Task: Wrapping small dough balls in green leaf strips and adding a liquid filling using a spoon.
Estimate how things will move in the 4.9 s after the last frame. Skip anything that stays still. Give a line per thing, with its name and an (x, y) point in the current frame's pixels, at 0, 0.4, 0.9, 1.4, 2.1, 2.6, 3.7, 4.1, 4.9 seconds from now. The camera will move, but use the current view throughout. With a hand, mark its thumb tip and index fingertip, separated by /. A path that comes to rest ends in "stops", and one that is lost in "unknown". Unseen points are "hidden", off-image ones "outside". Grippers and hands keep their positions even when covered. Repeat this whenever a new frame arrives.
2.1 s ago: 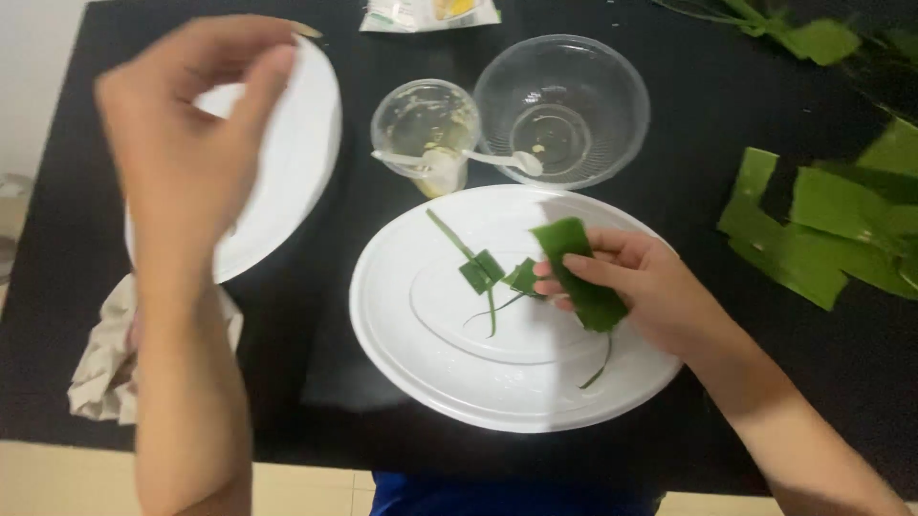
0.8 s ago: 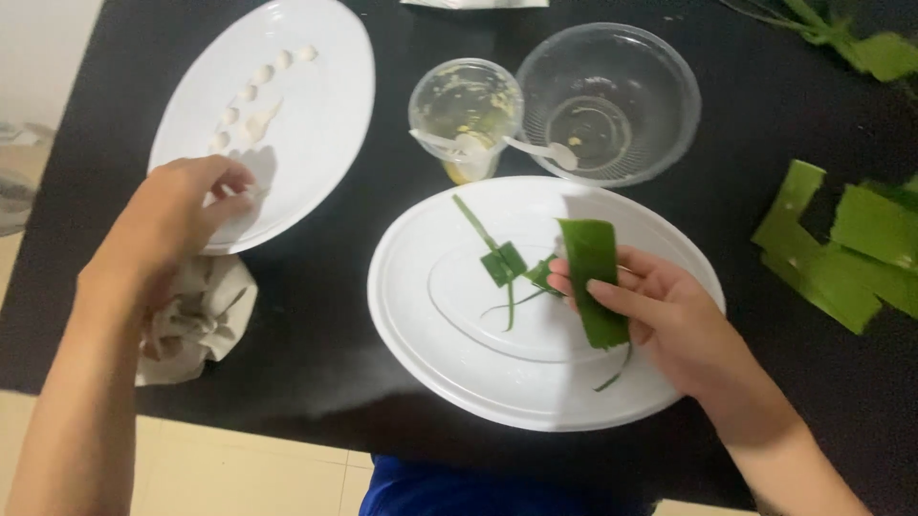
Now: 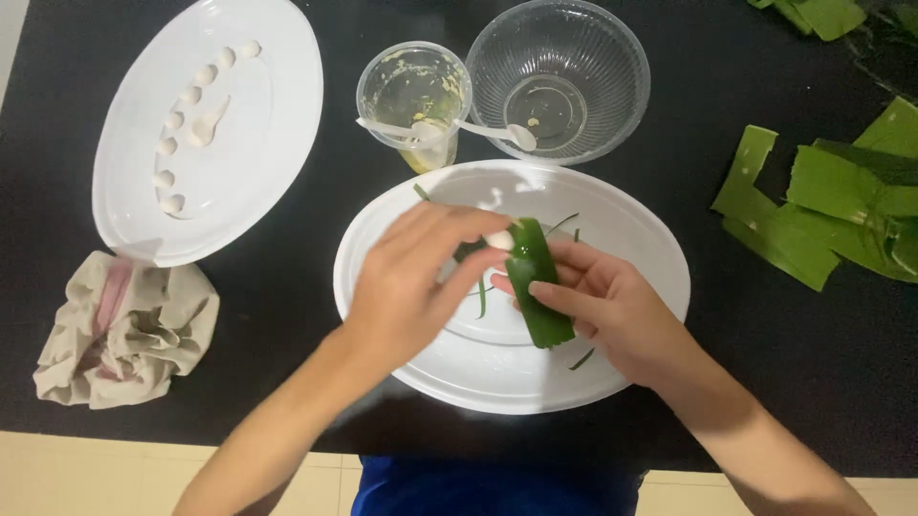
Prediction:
green leaf strip: (538, 282) (534, 293) (542, 295) (544, 297) (534, 306) stops
small white dough ball: (499, 239) (530, 246) (537, 255) (537, 268) (531, 276) (534, 277) (531, 276) (531, 270) (532, 269)
left hand: (506, 258)/(506, 228) (533, 259)/(528, 238) (503, 243)/(509, 220) (510, 257)/(519, 234) (515, 262)/(527, 244) (523, 268)/(531, 245) (514, 263)/(530, 247) (512, 261)/(524, 240) (523, 281)/(527, 242)
right hand: (537, 296)/(515, 243) (540, 288)/(517, 248) (544, 269)/(516, 256) (529, 284)/(513, 271) (522, 296)/(511, 281) (524, 290)/(510, 289) (522, 286)/(512, 297) (528, 283)/(511, 277) (537, 284)/(520, 277)

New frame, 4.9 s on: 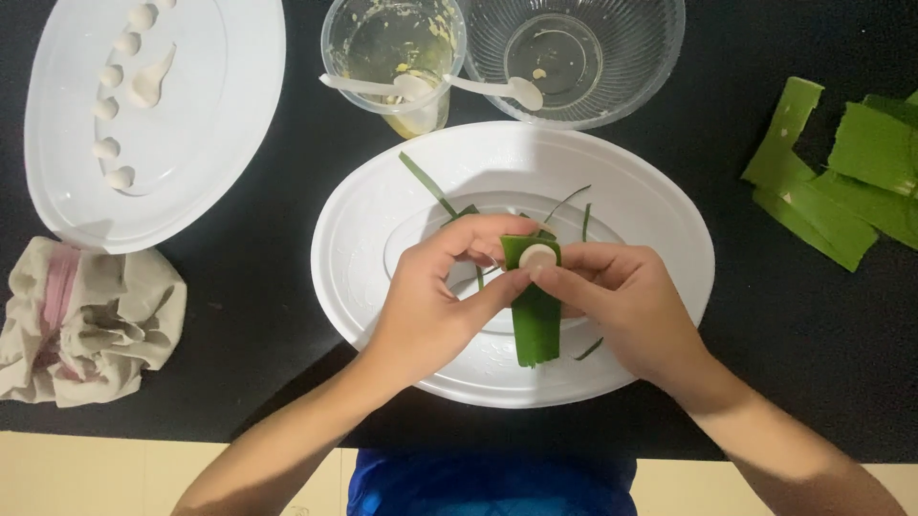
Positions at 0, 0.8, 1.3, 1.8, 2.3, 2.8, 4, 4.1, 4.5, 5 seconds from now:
left hand: (527, 274)/(533, 229) (516, 260)/(521, 224) (528, 263)/(525, 223) (524, 261)/(527, 224) (518, 254)/(521, 218) (529, 266)/(522, 210) (537, 275)/(528, 218) (533, 270)/(528, 218) (534, 273)/(532, 221) (523, 261)/(526, 222)
right hand: (543, 274)/(523, 263) (530, 281)/(505, 272) (535, 273)/(517, 270) (552, 266)/(526, 270) (538, 284)/(520, 260) (547, 264)/(523, 266) (552, 264)/(530, 268) (550, 262)/(523, 271) (555, 260)/(529, 261) (535, 288)/(518, 269)

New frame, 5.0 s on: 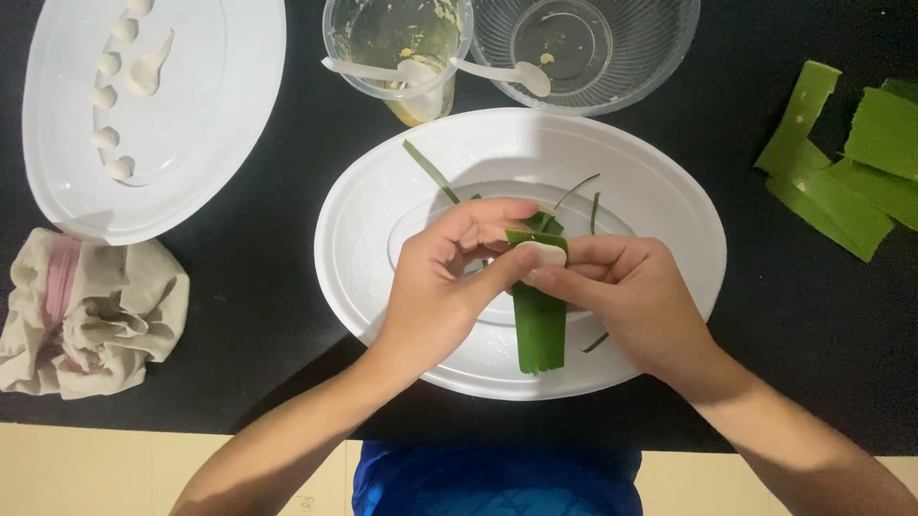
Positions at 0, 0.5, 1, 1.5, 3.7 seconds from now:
left hand: (531, 252)/(535, 211) (538, 258)/(538, 220) (517, 237)/(527, 207) (538, 258)/(538, 215) unknown
right hand: (543, 279)/(525, 259) (531, 296)/(517, 275) (541, 284)/(525, 257) (553, 257)/(538, 257) (563, 257)/(535, 256)

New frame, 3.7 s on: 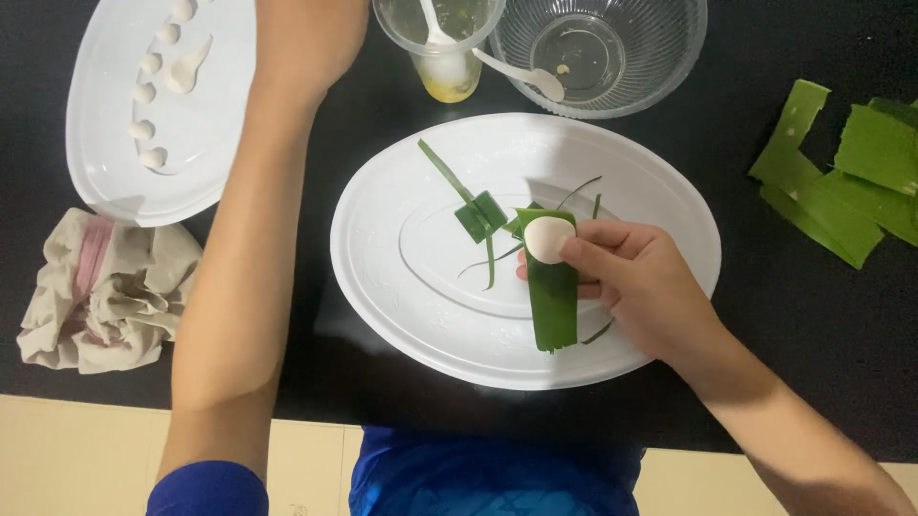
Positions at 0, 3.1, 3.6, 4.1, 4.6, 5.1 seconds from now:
large white plastic spoon: hidden hidden hidden outside (420, 144) (442, 192)

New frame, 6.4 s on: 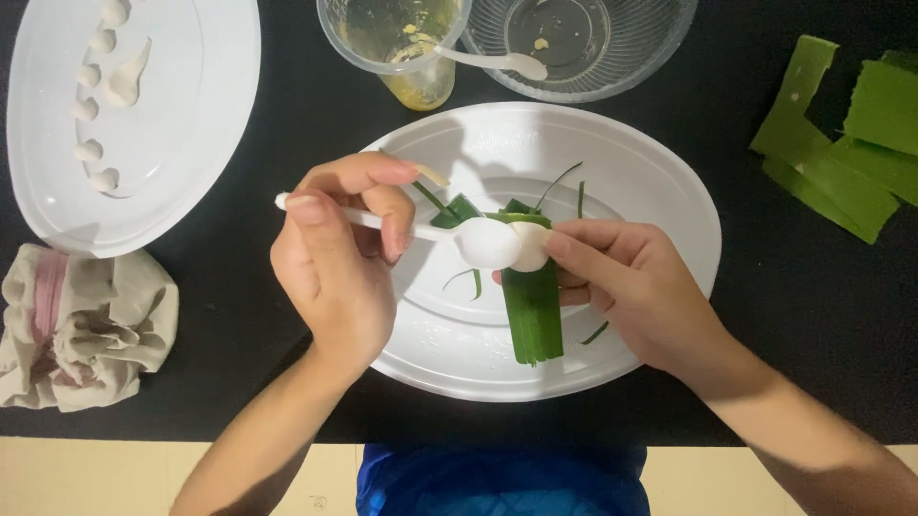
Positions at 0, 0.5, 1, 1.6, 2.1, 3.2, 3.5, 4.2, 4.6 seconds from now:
large white plastic spoon: (402, 226) (416, 238) (294, 111) (386, 62) stops
left hand: (301, 203)/(405, 173) (317, 228)/(421, 186) (150, 198)/(203, 66) (267, 83)/outside (493, 219)/(506, 170) (497, 207)/(529, 194) (501, 210)/(526, 201) (503, 212)/(528, 203) (510, 216)/(531, 201)
right hand: (555, 247)/(520, 244) (557, 247)/(523, 237) (554, 248)/(519, 236) (526, 286)/(509, 239) (534, 273)/(518, 239) (534, 276)/(509, 253) (530, 279)/(518, 246) (530, 273)/(516, 251) (530, 269)/(516, 245)

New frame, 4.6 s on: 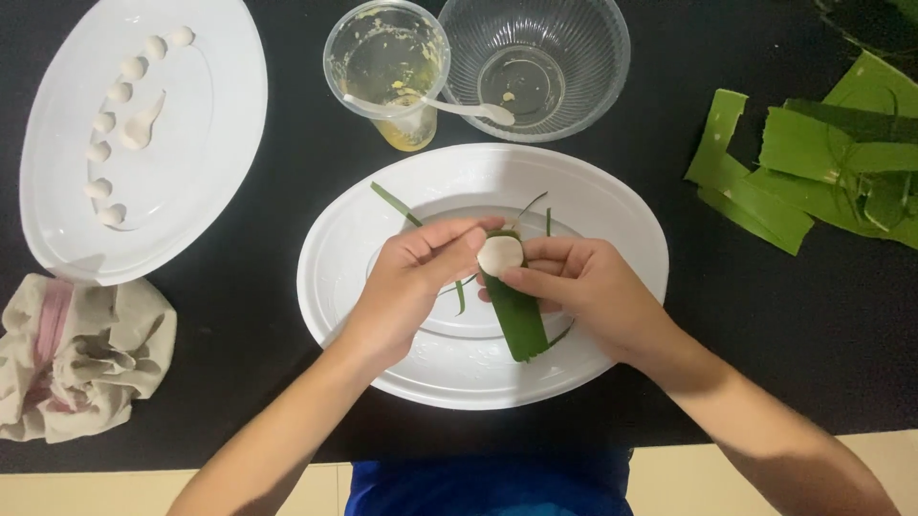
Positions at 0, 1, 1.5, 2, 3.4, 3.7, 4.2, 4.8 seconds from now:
green leaf strip: (515, 295) (505, 283) (511, 286) (530, 281) (512, 274) (518, 267) (521, 257) (511, 264)
left hand: (484, 233)/(502, 223) (466, 222)/(496, 209) (479, 235)/(510, 220) (503, 265)/(525, 223) (501, 263)/(515, 248) (499, 260)/(517, 251) (493, 264)/(514, 248) (503, 269)/(508, 233)
right hand: (504, 280)/(491, 263) (514, 275)/(478, 273) (521, 268)/(482, 268) (528, 257)/(491, 250) (524, 263)/(490, 265) (543, 248)/(493, 257) (546, 251)/(497, 247) (514, 294)/(501, 243)

